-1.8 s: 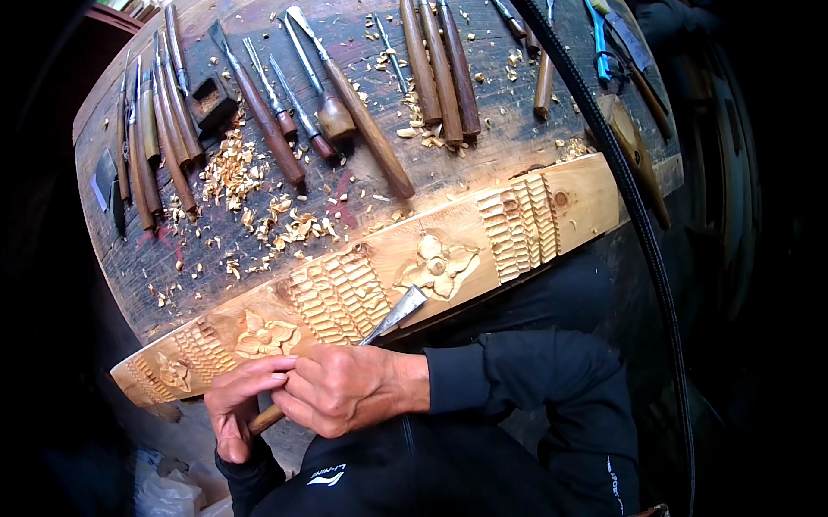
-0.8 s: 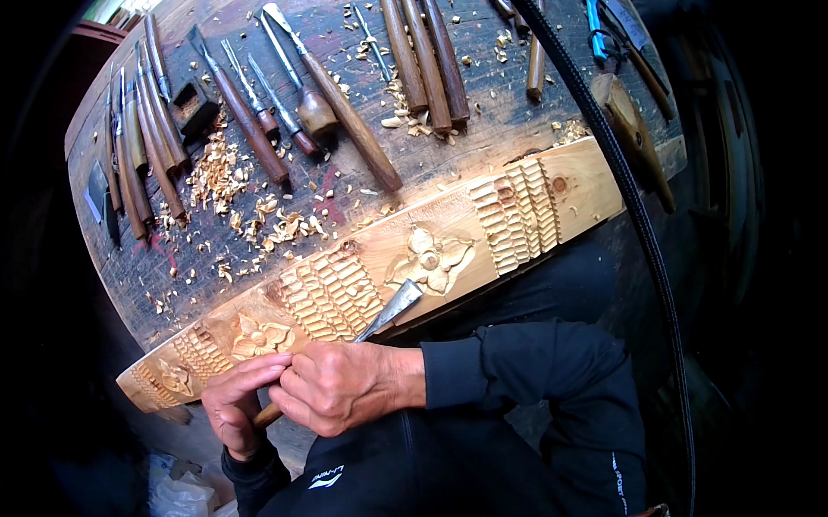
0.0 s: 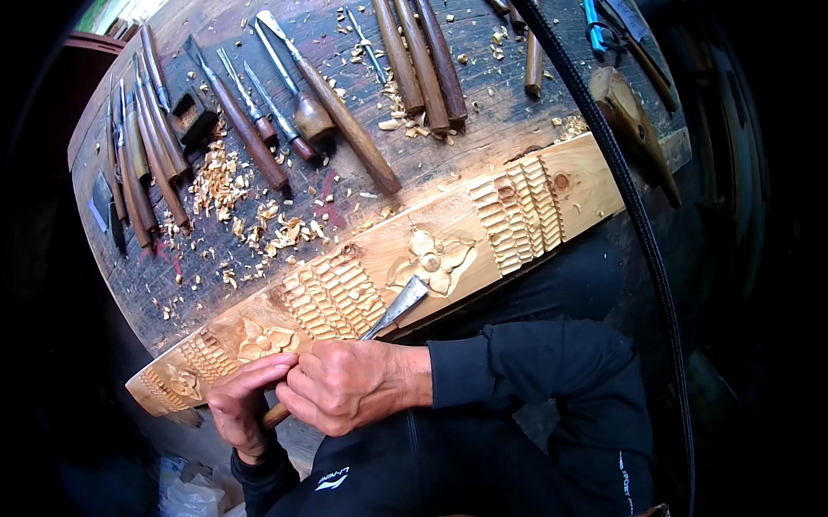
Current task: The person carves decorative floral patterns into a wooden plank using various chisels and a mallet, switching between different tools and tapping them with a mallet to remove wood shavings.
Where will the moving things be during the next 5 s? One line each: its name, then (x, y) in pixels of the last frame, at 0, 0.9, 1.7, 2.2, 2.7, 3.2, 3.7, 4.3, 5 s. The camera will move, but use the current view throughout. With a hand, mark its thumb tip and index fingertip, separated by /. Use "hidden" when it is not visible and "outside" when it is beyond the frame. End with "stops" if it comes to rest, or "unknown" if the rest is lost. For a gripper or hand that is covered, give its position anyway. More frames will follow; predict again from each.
wood-handled chisel with flared flat blade: (336, 359) (373, 383) (468, 398) (473, 409) (442, 411) (612, 278) (661, 33) (621, 70) outside
long chisel with thick brown handle: (333, 106) (333, 106) (333, 106) (333, 106) (333, 106) (333, 106) (333, 106) (304, 80) (192, 105)
left hand: (206, 407)/(280, 370) (184, 408)/(263, 367) (332, 301)/(332, 286) (428, 294)/(405, 241) (432, 334)/(402, 315) (407, 326)/(325, 249) (394, 334)/(322, 256) (390, 191)/(396, 131) (407, 310)/(386, 249)
right hand: (310, 397)/(311, 383) (331, 404)/(318, 377) (406, 401)/(406, 379) (429, 418)/(430, 400) (411, 424)/(408, 408) (588, 287)/(603, 234) unknown

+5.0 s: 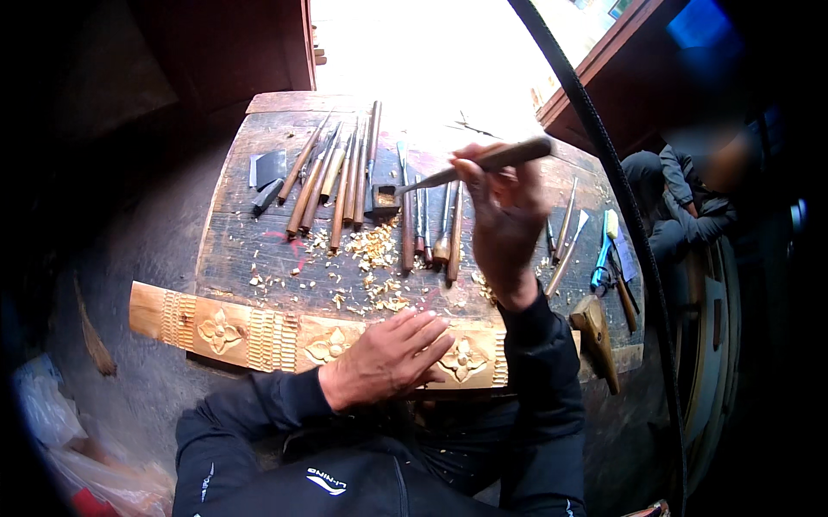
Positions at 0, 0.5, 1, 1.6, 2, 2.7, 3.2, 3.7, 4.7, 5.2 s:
wood-handled chisel with flared flat blade: (479, 164) (432, 155) (512, 246) (460, 264) (462, 271) (454, 273) (447, 273) (444, 274) (458, 271) (453, 275)
left hand: (438, 378)/(452, 337) (437, 385)/(441, 360) (473, 294)/(475, 286) (463, 300)/(460, 297) (462, 297)/(461, 292) (464, 298)/(459, 288) (462, 303)/(458, 293) (461, 303)/(458, 293) (463, 297)/(455, 293) (464, 298)/(462, 286)
right hand: (465, 165)/(477, 152) (416, 159)/(429, 144) (512, 201)/(502, 203) (474, 192)/(451, 205) (528, 259)/(505, 272) (524, 255)/(502, 267) (471, 221)/(447, 233) (462, 202)/(440, 213) (537, 267)/(514, 276) (527, 259)/(504, 268)

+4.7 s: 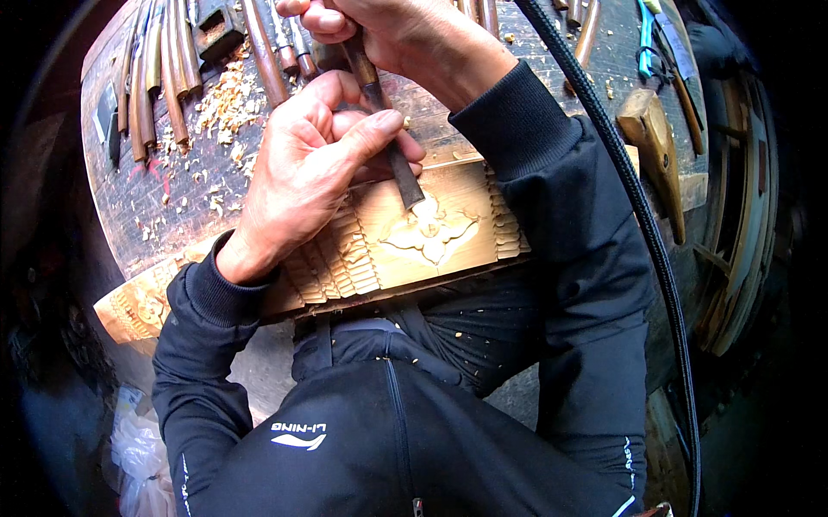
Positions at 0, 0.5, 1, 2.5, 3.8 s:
wood-handled chisel with flared flat blade: (362, 72) (357, 83) (351, 85) (347, 89) (338, 86)
left hand: (392, 115)/(382, 111) (394, 116)/(392, 94) (391, 120)/(390, 98) (391, 117)/(382, 88) (388, 122)/(380, 99)
right hand: (537, 26)/(491, 50) (509, 14)/(465, 38) outside/(419, 5) outside outside

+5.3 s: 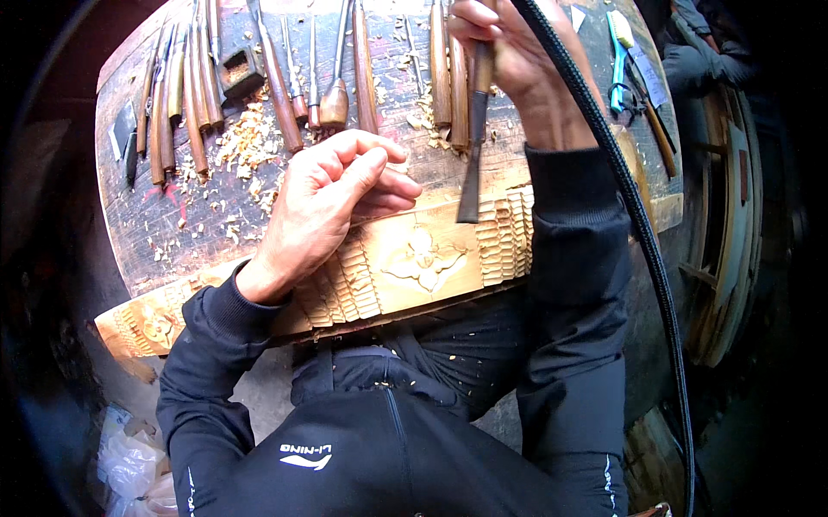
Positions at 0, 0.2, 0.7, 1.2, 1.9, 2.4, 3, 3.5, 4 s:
wood-handled chisel with flared flat blade: (483, 80) (494, 85) (445, 108) (441, 114) (439, 117) (439, 123) (413, 127) (439, 125) (440, 124)
left hand: (379, 152)/(400, 158) (414, 151)/(432, 163) (436, 156)/(454, 162) (439, 162)/(450, 167) (443, 153)/(454, 160) (447, 159)/(455, 169) (425, 162)/(435, 170) (446, 168)/(449, 176) (443, 156)/(455, 162)
right hand: outside outside outside (472, 1)/(445, 9) (463, 11)/(436, 15) outside (467, 82)/(427, 68) (447, 41)/(416, 28) (450, 21)/(421, 22)

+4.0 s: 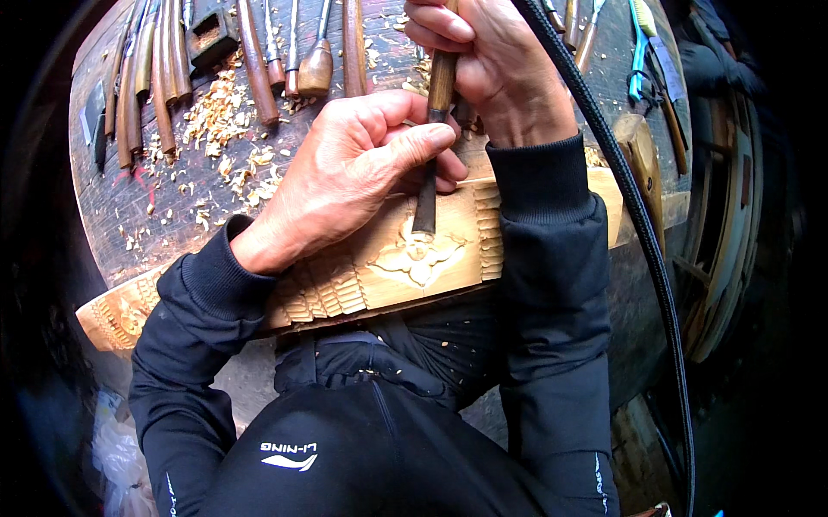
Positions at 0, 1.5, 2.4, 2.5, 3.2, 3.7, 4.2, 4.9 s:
wood-handled chisel with flared flat blade: (441, 93) (454, 88) (449, 93) (450, 91) (444, 93) (501, 68) (469, 65) (409, 64)
left hand: (443, 131)/(456, 137) (451, 134)/(461, 151) (450, 139)/(456, 153) (452, 142)/(461, 152) (452, 146)/(441, 164) (396, 87)/(432, 104) (405, 98)/(435, 111) (415, 93)/(430, 97)

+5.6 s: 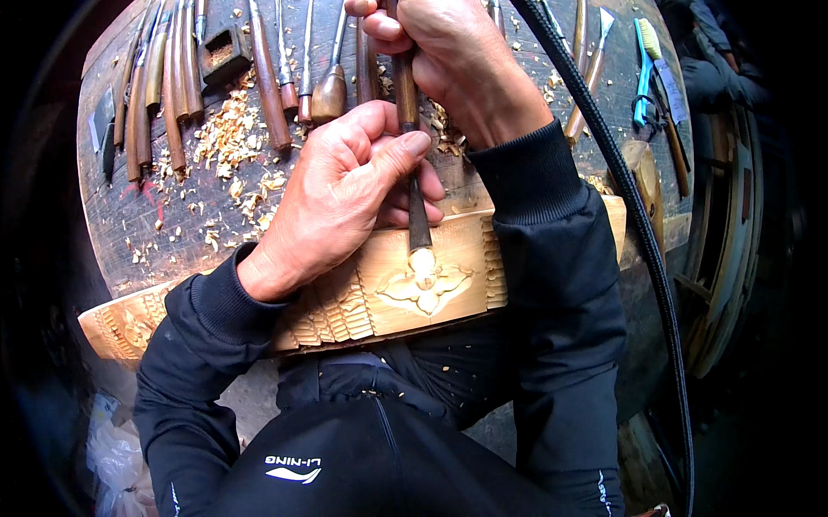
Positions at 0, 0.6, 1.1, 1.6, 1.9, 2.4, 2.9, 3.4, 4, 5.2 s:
wood-handled chisel with flared flat blade: (406, 103) (397, 106) (394, 119) (398, 105) (401, 105) (403, 123) (399, 107) (399, 109) (399, 123) (348, 120)
left hand: (404, 130)/(410, 143) (417, 135)/(417, 146) (411, 144)/(410, 155) (417, 133)/(418, 147) (415, 132)/(413, 148) (426, 145)/(424, 152) (409, 129)/(419, 139) (409, 136)/(419, 148) (414, 151)/(415, 162) (376, 158)/(385, 144)
right hand: outside/(442, 0) outside outside outside outside/(396, 6) outside outside/(382, 0) outside outside/(304, 1) (262, 31)/(252, 37)

